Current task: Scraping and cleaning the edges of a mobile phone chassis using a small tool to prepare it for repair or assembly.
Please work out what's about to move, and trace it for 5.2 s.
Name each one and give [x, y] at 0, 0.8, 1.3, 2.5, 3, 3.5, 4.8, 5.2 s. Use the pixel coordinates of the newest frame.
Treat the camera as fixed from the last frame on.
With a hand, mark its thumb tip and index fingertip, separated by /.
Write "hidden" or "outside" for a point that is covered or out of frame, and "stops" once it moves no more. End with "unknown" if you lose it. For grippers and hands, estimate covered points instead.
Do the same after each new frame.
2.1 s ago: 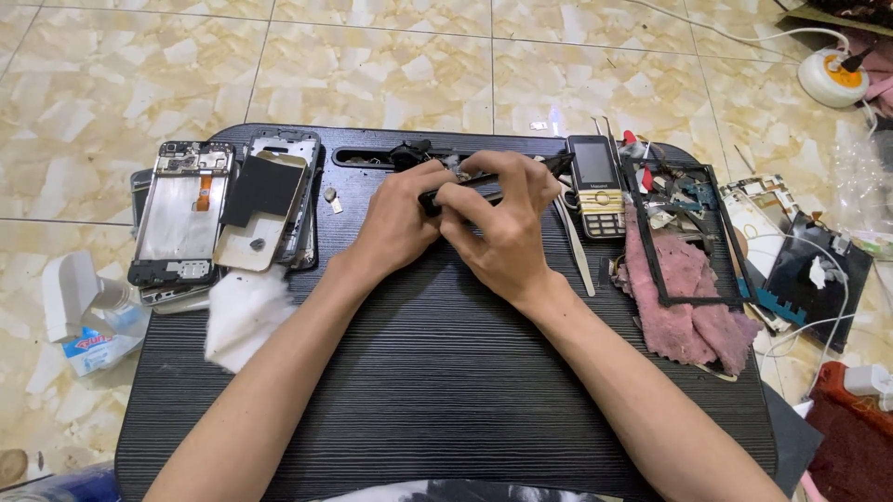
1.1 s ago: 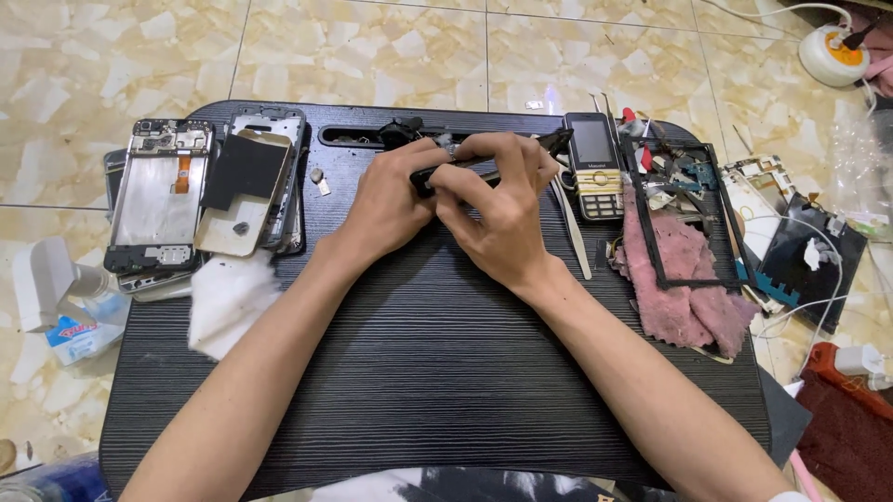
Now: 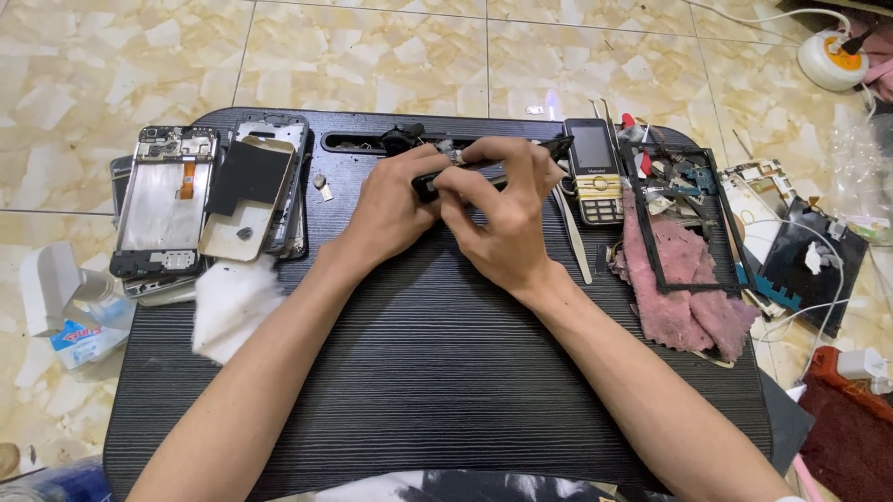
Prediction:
black phone chassis frame: [491, 165] [471, 139] [468, 134] [471, 193] [470, 172] [484, 158] stops
left hand: [439, 198]/[456, 184] [475, 190]/[471, 156] [469, 177]/[449, 133] [448, 160]/[434, 125] [442, 186]/[413, 159] [442, 193]/[443, 160] [448, 190]/[445, 170] [448, 191]/[444, 171]
right hand: [442, 179]/[435, 180] [514, 146]/[511, 139] [529, 143]/[532, 137] [497, 166]/[487, 154] [507, 149]/[497, 151] [497, 162]/[490, 163] [482, 174]/[475, 178] [486, 173]/[479, 176]

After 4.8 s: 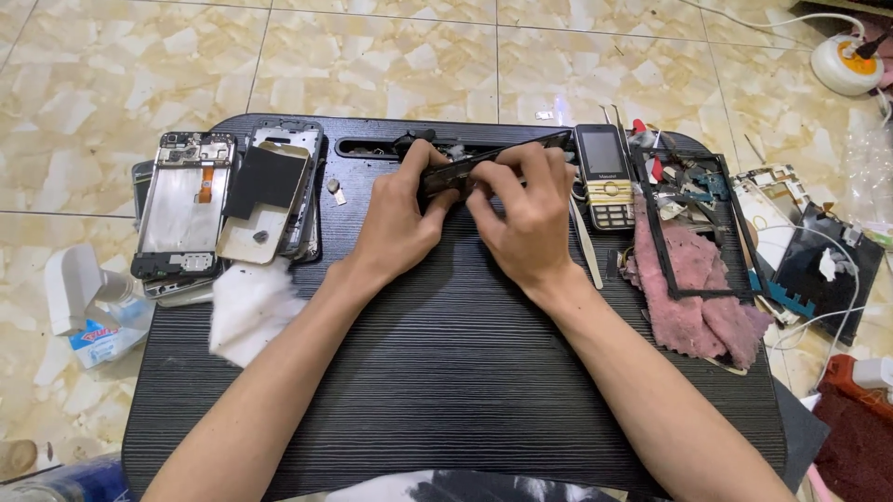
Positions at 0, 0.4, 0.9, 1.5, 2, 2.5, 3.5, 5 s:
small scraping tool: hidden [478, 183] [480, 185] [497, 183] hidden hidden [494, 171] hidden
right hand: [489, 176]/[481, 179] [492, 174]/[485, 178] [491, 173]/[483, 177] [491, 176]/[486, 177] [485, 178]/[480, 181] [480, 177]/[475, 178] [506, 169]/[493, 165] [471, 180]/[467, 172]

